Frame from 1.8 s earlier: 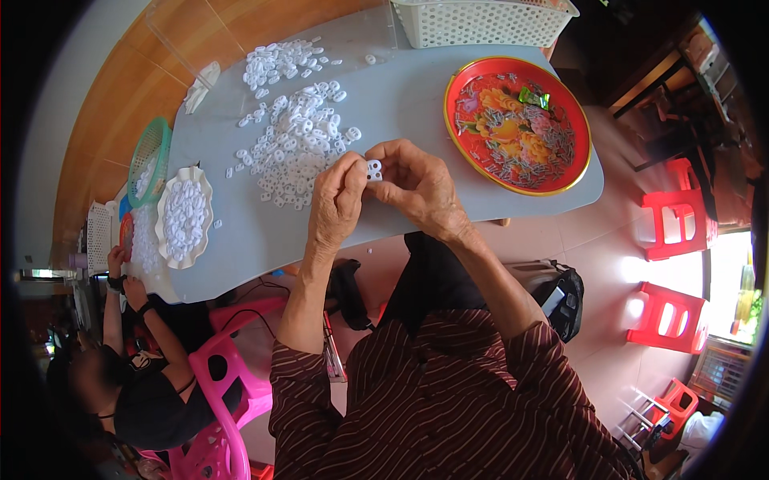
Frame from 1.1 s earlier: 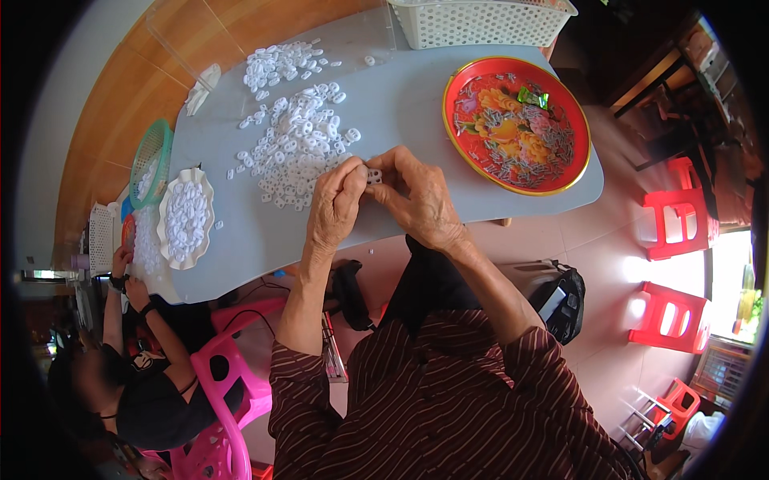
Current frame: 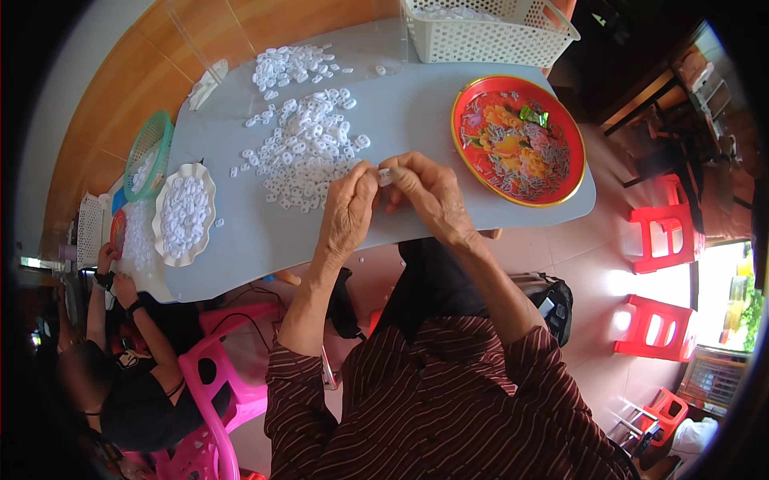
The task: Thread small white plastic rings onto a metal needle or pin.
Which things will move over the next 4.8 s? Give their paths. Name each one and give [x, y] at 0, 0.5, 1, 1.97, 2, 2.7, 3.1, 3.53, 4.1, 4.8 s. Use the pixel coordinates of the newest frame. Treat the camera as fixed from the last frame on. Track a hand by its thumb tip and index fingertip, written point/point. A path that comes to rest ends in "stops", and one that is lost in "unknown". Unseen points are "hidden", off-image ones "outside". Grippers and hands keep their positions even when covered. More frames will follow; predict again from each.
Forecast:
white plastic two-hole piece: [387, 176] [488, 5] hidden hidden hidden hidden hidden hidden hidden hidden
white plastic two-hole piece: hidden hidden hidden [373, 158] [372, 157] [381, 159] [382, 157] [390, 137] [386, 146] hidden
left hand: [371, 168]/[371, 182] [353, 179]/[363, 181] [345, 176]/[357, 182] [360, 153]/[365, 158] [360, 153]/[366, 158] [362, 156]/[367, 168] [372, 160]/[381, 157] [381, 139]/[387, 127] [380, 143]/[389, 145] [388, 154]/[391, 152]
right hand: [394, 173]/[387, 174] [486, 10]/[484, 9] [375, 145]/[367, 138] [382, 155]/[372, 157] [382, 155]/[372, 157] [391, 164]/[385, 158] [400, 165]/[389, 152] [403, 141]/[393, 133] [406, 152]/[394, 148] [410, 136]/[392, 136]

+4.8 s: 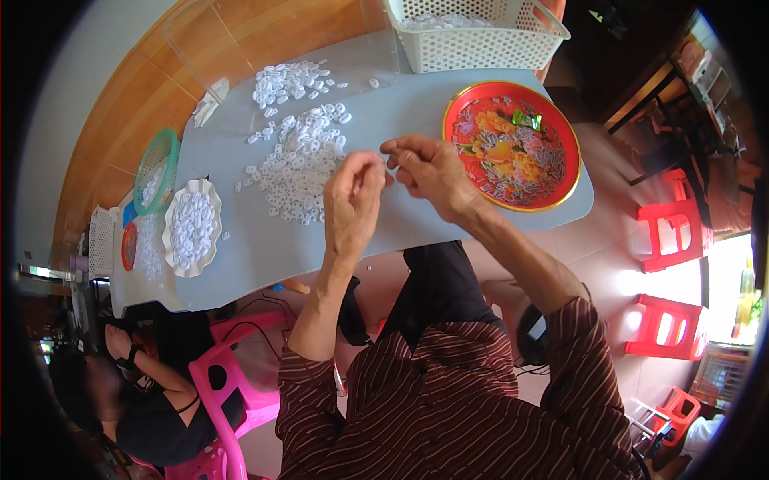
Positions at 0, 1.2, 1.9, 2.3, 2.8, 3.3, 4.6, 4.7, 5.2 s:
left hand: [378, 168]/[381, 166] [362, 191]/[360, 167] [356, 177]/[359, 170] [361, 190]/[360, 180] [362, 180]/[361, 183] [350, 181]/[359, 198] [349, 201]/[362, 210] stops
right hand: [399, 149]/[383, 150] [378, 132]/[342, 164] [391, 167]/[370, 184] [390, 173]/[375, 173] [385, 180]/[373, 189] [407, 109]/[401, 119] [387, 167]/[383, 163] [387, 164]/[385, 158] [403, 186]/[398, 182]

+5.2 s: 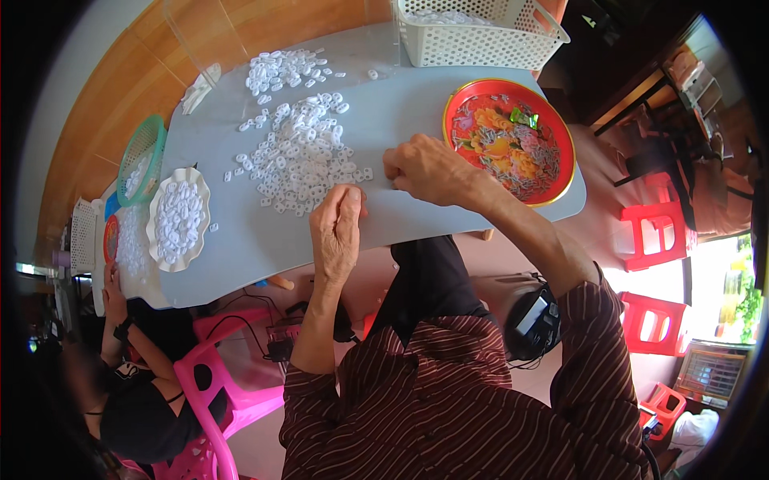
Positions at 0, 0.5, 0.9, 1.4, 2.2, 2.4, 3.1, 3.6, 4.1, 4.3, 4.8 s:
white plastic two-hole piece: [390, 174] [381, 168] [386, 173] [391, 178] [395, 184] [395, 185] [393, 186] [394, 185] [394, 188] stops
small metal pin: hidden hidden hidden hidden hidden hidden hidden [482, 114] [401, 177] [397, 180] [398, 183]
left hand: [354, 187]/[360, 199] [377, 173]/[375, 172] [376, 177]/[379, 174] [378, 179]/[379, 178] [388, 188]/[387, 185] [387, 187]/[386, 185] [386, 188]/[386, 186] [388, 186]/[388, 183] [386, 187]/[387, 188] [387, 190]/[388, 191] [391, 192]/[392, 194]
right hand: [403, 176]/[398, 172] [386, 161]/[379, 155] [395, 173]/[390, 168] [464, 121]/[465, 120] [482, 113]/[485, 115] [483, 116]/[485, 119] [485, 119]/[479, 119] [489, 117]/[485, 115] [408, 179]/[406, 164] stops

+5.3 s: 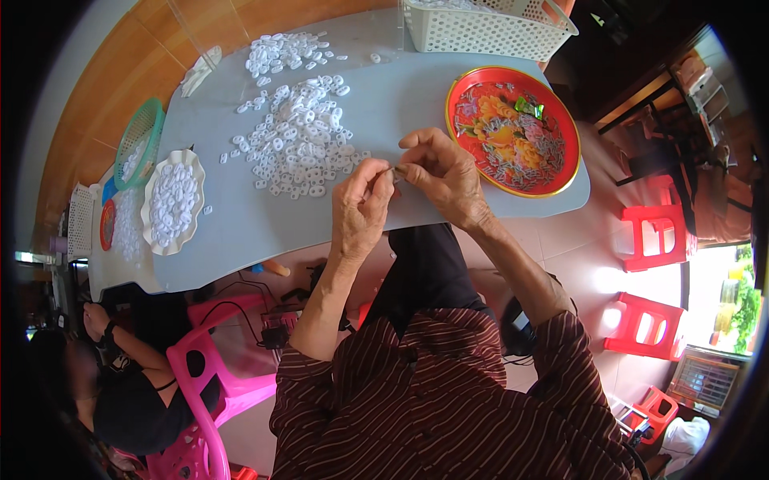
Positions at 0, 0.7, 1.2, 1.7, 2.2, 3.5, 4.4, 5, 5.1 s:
white plastic two-hole piece: [395, 175] [400, 167] [399, 170] [398, 166] [400, 168] [390, 162] [406, 155] [398, 159] [398, 157]
left hand: [389, 173]/[389, 171] [391, 168]/[395, 167] [393, 172]/[399, 171] [393, 169]/[397, 170] [395, 170]/[398, 172] [344, 157]/[346, 148] [387, 156]/[387, 153] [376, 142]/[378, 139] [377, 142]/[381, 138]
right hand: [403, 169]/[404, 148] [403, 160]/[404, 157] [401, 160]/[409, 162] [405, 155]/[407, 161] [403, 160]/[407, 165] [396, 169]/[397, 164] [410, 156]/[402, 153] stops

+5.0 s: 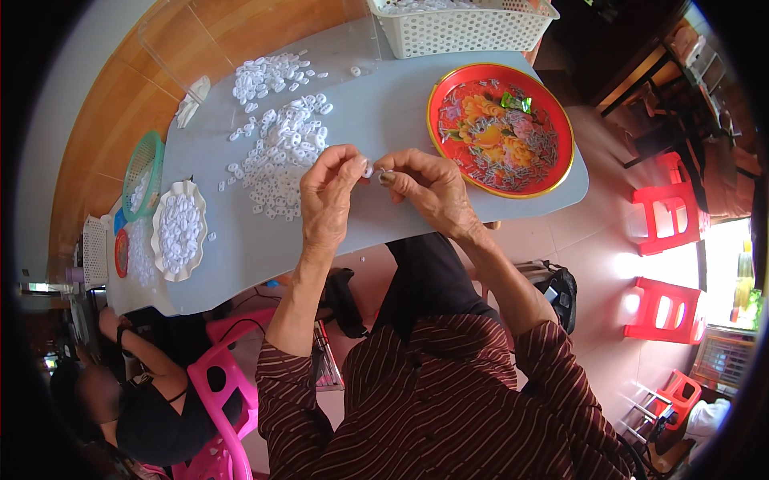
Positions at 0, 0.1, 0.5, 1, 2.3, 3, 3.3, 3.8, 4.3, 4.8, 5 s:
white plastic two-hole piece: [367, 169] [369, 168] [373, 163] [378, 165] [382, 166] [383, 176] stops
left hand: [359, 158]/[362, 154] [360, 158]/[365, 153] [364, 150]/[370, 150] [376, 154]/[374, 156] [371, 163]/[373, 174] [371, 169]/[369, 180] [368, 168]/[367, 180] [367, 168]/[367, 181] [369, 168]/[371, 181] stops

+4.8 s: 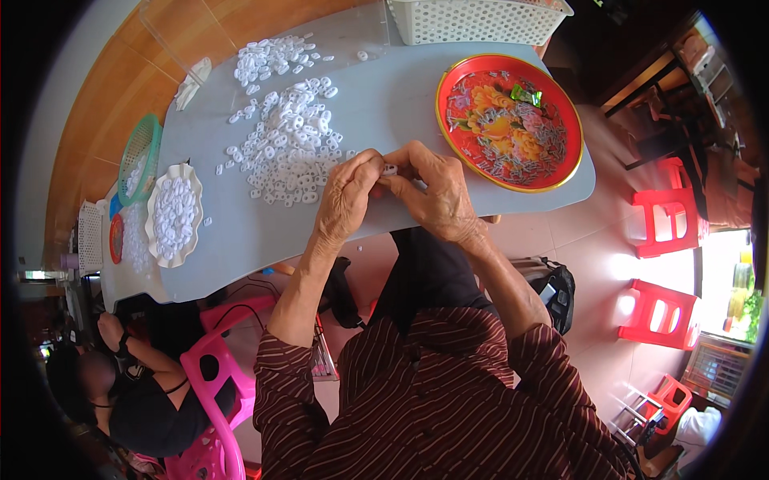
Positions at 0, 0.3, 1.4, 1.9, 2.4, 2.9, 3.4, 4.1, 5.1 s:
left hand: [376, 157]/[379, 172] [376, 155]/[379, 172] [339, 145]/[350, 154] [327, 144]/[343, 157] [311, 142]/[329, 152] [305, 142]/[330, 158] [316, 142]/[339, 162] [330, 144]/[350, 163] [356, 153]/[362, 162]
right hand: [390, 179]/[395, 167] [390, 177]/[394, 166] [374, 44]/[377, 42] [310, 128]/[304, 113] [368, 98]/[360, 96] [360, 116]/[355, 113] [379, 104]/[374, 102] [376, 110]/[374, 106] [383, 131]/[383, 126]

